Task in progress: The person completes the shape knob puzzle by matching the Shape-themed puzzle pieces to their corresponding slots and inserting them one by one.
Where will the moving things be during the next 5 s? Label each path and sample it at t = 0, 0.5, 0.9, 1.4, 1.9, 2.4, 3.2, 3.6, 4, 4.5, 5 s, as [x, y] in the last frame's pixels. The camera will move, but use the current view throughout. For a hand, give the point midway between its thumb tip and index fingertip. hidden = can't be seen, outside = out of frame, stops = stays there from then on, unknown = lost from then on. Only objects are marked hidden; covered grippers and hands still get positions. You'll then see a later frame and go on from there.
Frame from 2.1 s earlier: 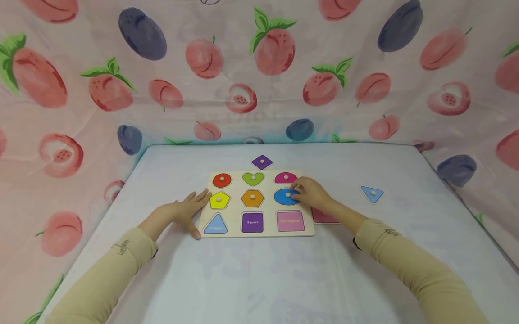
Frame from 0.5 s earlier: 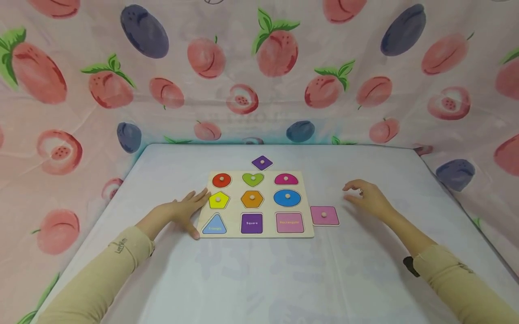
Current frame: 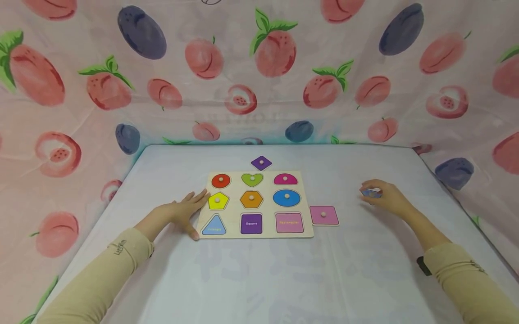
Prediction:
light blue triangle puzzle piece: [371, 193] [371, 195] [370, 195] [368, 196] [357, 192] [348, 192] [321, 192] [305, 195] [289, 200] [268, 203] [247, 210]
right hand: [362, 194] [372, 193] [372, 194] [369, 194] [357, 191] [347, 190] [321, 193] [306, 195] [290, 201] [270, 204] [248, 210]

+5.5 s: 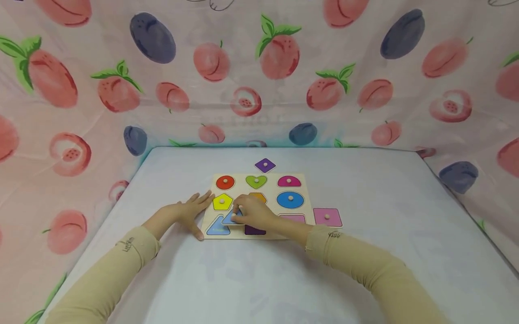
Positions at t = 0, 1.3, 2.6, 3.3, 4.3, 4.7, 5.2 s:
light blue triangle puzzle piece: [233, 216] [218, 225] stops
right hand: [235, 217] [218, 226] [224, 216] [235, 201] [251, 176] [256, 166] [260, 161]

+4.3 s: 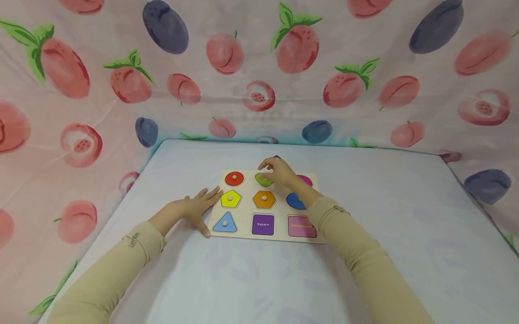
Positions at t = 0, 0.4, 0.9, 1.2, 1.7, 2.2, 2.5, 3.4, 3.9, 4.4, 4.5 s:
right hand: [261, 173] [267, 164] [271, 158] [275, 161] [276, 161] [277, 161] [277, 162] [279, 163] stops

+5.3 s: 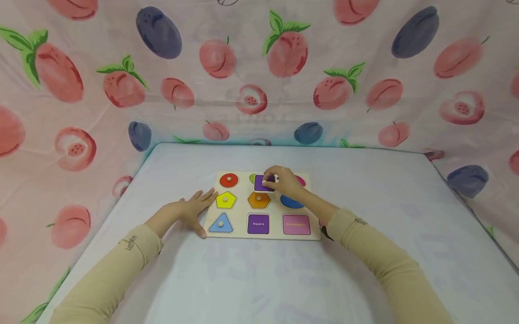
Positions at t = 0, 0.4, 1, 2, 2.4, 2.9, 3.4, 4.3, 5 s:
purple square puzzle piece: [264, 183] [263, 194] [257, 214] [258, 222] stops
right hand: [265, 183] [263, 195] [256, 213] [258, 222] [258, 223] [258, 222] [257, 221] [275, 224] [301, 218]

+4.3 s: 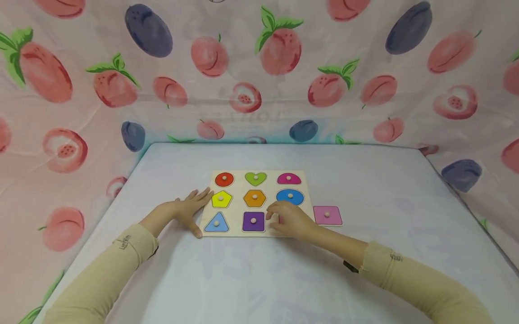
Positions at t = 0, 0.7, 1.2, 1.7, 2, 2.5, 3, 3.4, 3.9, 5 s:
pink rectangle puzzle piece: [328, 215] [328, 215] [328, 215] [328, 215] [328, 214] [327, 214] [327, 215] [329, 212] [325, 211] [298, 215]
right hand: [270, 223] [297, 217] [315, 213] [328, 213] [331, 212] [330, 212] [327, 213] [328, 211] [323, 210] [298, 216]

